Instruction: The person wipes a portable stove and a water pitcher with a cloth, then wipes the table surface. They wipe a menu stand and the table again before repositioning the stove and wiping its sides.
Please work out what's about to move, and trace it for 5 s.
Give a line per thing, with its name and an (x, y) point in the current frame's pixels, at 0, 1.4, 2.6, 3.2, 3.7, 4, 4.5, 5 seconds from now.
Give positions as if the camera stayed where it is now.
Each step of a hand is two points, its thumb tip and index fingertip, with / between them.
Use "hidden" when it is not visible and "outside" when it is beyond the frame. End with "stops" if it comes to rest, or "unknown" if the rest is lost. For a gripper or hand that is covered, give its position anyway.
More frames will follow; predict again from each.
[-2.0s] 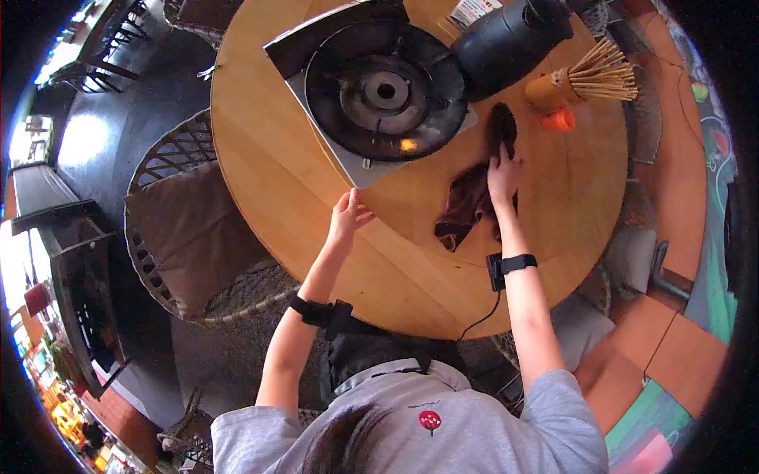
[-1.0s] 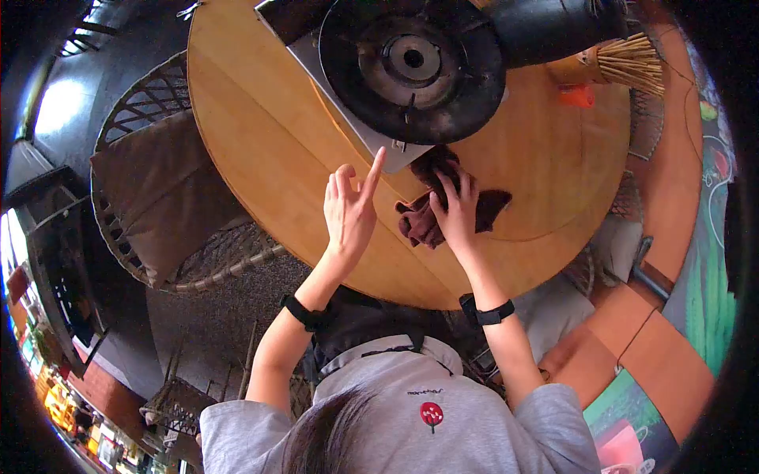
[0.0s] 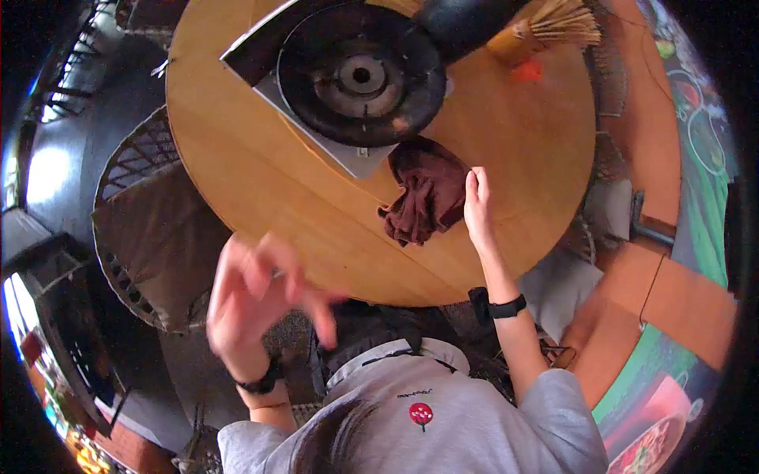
dark brown cloth: (427, 192) (403, 250) (390, 213) (434, 255) (448, 254) (422, 258) (408, 248) (466, 262)
left hand: (230, 315)/(262, 284) (378, 236)/(372, 235) (340, 173)/(346, 172) (405, 253)/(400, 235) (407, 273)/(402, 255) unknown
right hand: (471, 173)/(469, 175) (427, 249)/(413, 216) (380, 217)/(387, 204) (446, 268)/(440, 253) (473, 256)/(475, 241) (459, 257)/(462, 242) (456, 263)/(459, 247) (465, 276)/(477, 241)

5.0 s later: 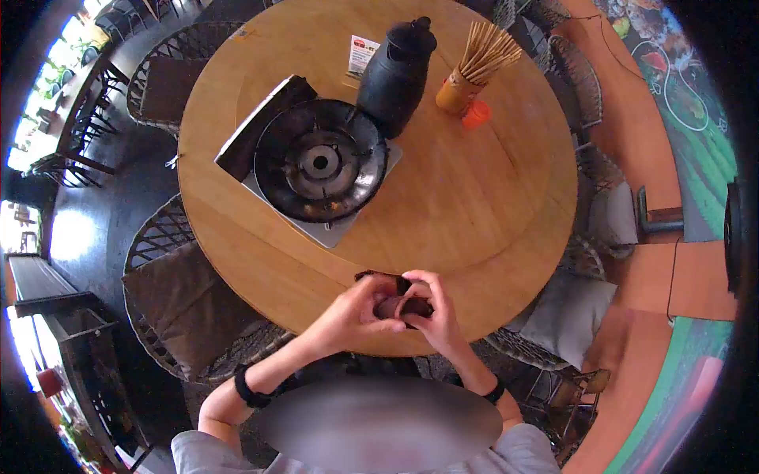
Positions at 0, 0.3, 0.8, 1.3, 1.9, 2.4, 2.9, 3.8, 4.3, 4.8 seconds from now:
dark brown cloth: (397, 300) (394, 299) (407, 273) (405, 220) (408, 222) (408, 222) (391, 249) (346, 274) (341, 272) (328, 274)
portable gas stove: (311, 161) (311, 161) (311, 161) (311, 161) (311, 161) (311, 161) (311, 161) (311, 166) (323, 176) (322, 178)
left hand: (398, 316)/(398, 289) (398, 287)/(389, 282) (400, 259)/(392, 256) (322, 249)/(324, 243) (319, 245)/(325, 237) (321, 243)/(325, 232) (319, 250)/(324, 235) (283, 230)/(292, 216) (304, 242)/(314, 235) (303, 241)/(314, 232)
right hand: (405, 313)/(407, 282) (412, 298)/(390, 294) (423, 288)/(409, 277) (393, 185)/(406, 171) (399, 184)/(404, 169) (398, 177)/(406, 163) (350, 244)/(358, 236) (301, 258)/(312, 249) (315, 259)/(325, 241) (325, 259)/(335, 242)

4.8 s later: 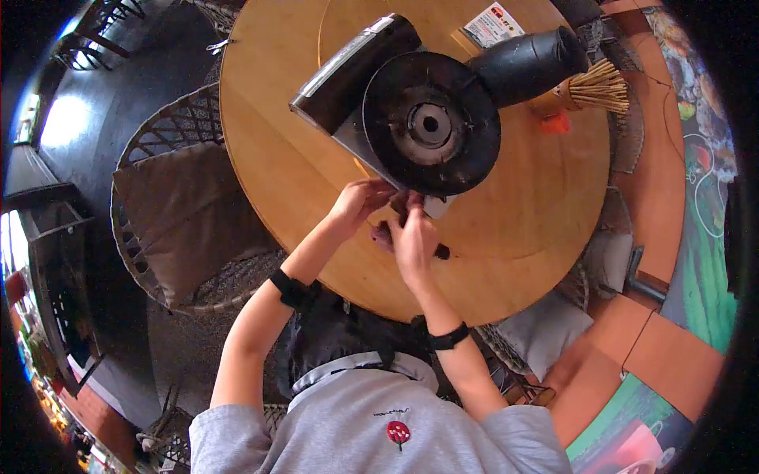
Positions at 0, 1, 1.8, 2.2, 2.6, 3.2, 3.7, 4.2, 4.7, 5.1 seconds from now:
dark brown cloth: (397, 230) (392, 236) (394, 240) (417, 264) (436, 278) (404, 260) (400, 253) stops
portable gas stove: (409, 122) (420, 138) stops
black water pitcher: (527, 66) (527, 66) (527, 66) (527, 66) (527, 66) (527, 66) (527, 66) (528, 62) (543, 78) (571, 117)
left hand: (374, 183)/(387, 177) (367, 195)/(375, 183) (367, 195)/(375, 187) (367, 196)/(374, 188) (412, 258)/(418, 248) (389, 261)/(385, 247) (393, 115)/(394, 108) (383, 77)/(385, 78) (341, 79)/(333, 70) (302, 120)/(293, 128)
right hand: (396, 212)/(413, 197) (383, 220)/(399, 212) (394, 244)/(408, 236) (434, 274)/(435, 251) (475, 300)/(463, 266) (493, 263)/(482, 263) (588, 141)/(586, 133) (570, 55)/(563, 28) (582, 93)/(589, 82) (602, 135)/(603, 132)

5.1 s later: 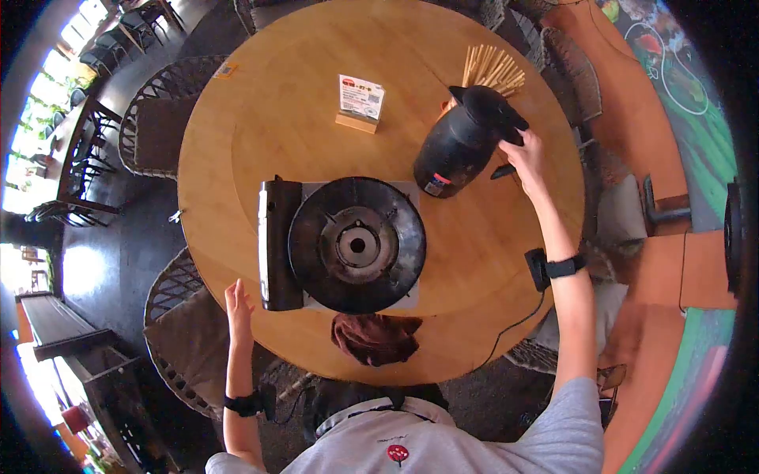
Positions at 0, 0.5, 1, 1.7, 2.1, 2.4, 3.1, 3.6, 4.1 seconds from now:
dark brown cloth: (375, 338) (375, 338) (382, 338) (380, 338) (408, 359) (431, 377) (447, 386) (509, 404) (504, 391)
black water pitcher: (464, 142) (534, 268) (539, 342) (514, 357) (515, 350) stops
left hand: (238, 283)/(241, 284) (380, 372)/(381, 367) (371, 357)/(378, 344) (370, 349)/(374, 341) (421, 373)/(419, 362) (452, 396)/(449, 379) (463, 418)/(462, 411) (523, 389)/(522, 376) (514, 381)/(516, 374)
right hand: (500, 142)/(502, 136) (572, 288)/(578, 283) (564, 368)/(571, 366) (526, 380)/(534, 377) (521, 375)/(533, 367) (536, 398)/(540, 399) (470, 384)/(477, 375) (544, 409)/(535, 396) (520, 396)/(536, 388)

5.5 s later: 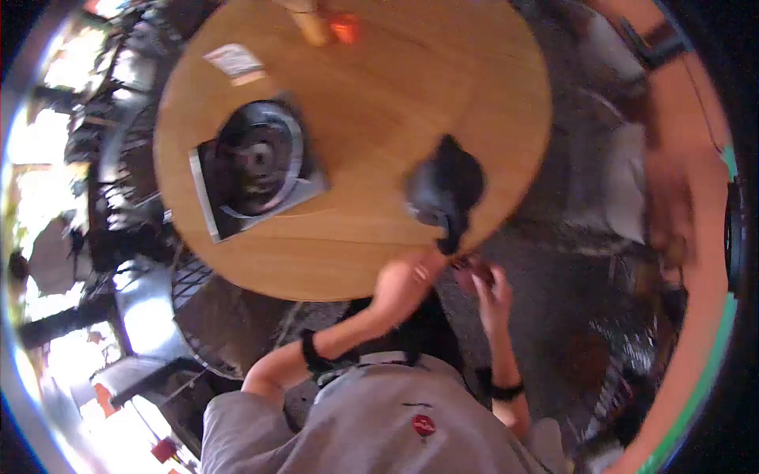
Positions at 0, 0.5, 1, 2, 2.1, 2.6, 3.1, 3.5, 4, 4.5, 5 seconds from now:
dark brown cloth: (471, 273) (479, 312) (492, 325) (451, 250) (448, 249) (447, 256) (426, 272) (433, 262) (465, 290) (512, 234) (510, 235)
black water pitcher: (445, 187) (445, 187) (445, 187) (445, 187) (441, 184) (448, 187) (455, 209) (453, 210) (461, 208) (460, 211) (468, 204)
left hand: (429, 271)/(432, 265) (460, 312)/(470, 296) (497, 314)/(510, 305) (408, 240)/(421, 233) (391, 235)/(400, 227) (442, 231)/(445, 222) (440, 241)/(446, 233) (442, 236)/(448, 227) (436, 240)/(440, 249) (431, 225)/(429, 240) (441, 217)/(441, 231)
right hand: (475, 277)/(481, 267) (475, 306)/(479, 299) (499, 312)/(483, 308) (425, 250)/(432, 230) (423, 244)/(429, 234) (426, 241)/(435, 234) (414, 244)/(429, 240) (399, 252)/(413, 231) (453, 276)/(458, 265) (502, 221)/(508, 217) (504, 214)/(508, 220)

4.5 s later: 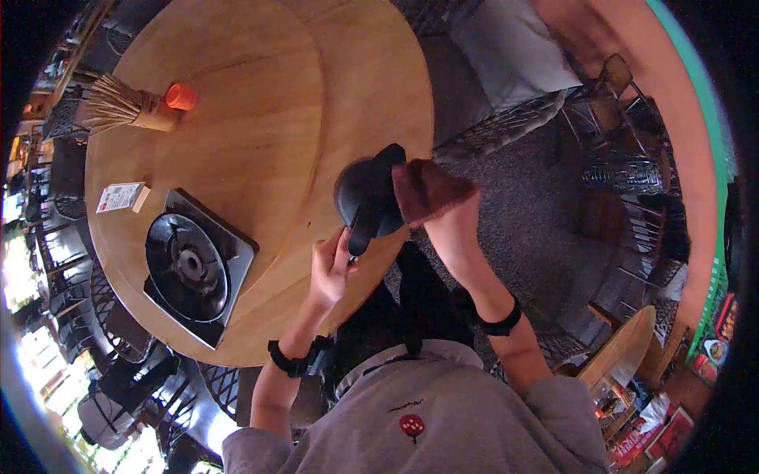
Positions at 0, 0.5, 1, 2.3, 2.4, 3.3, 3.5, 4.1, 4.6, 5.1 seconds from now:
dark brown cloth: (427, 192) (424, 197) (355, 182) (420, 188) (437, 215) (426, 188) (421, 182) (423, 182) (423, 177) (431, 222)
black water pitcher: (370, 196) (374, 183) (367, 184) (379, 184) (384, 184) (370, 181) (372, 180) (391, 216) (401, 190) (407, 207)
left hand: (347, 235)/(358, 245) (351, 219)/(363, 229) (355, 219)/(361, 221) (355, 216)/(363, 222) (354, 216)/(361, 223) (343, 204)/(357, 217) (346, 202)/(358, 222) (355, 198)/(336, 218) (361, 180)/(344, 195) (403, 158)/(399, 187)
right hand: (407, 187)/(410, 179) (402, 181)/(412, 182) (363, 189)/(373, 187) (412, 200)/(418, 200) (418, 210)/(415, 209) (382, 183)/(415, 149) (388, 173)/(397, 148) (397, 192)/(393, 166) (405, 179)/(397, 161) (402, 247)/(396, 216)

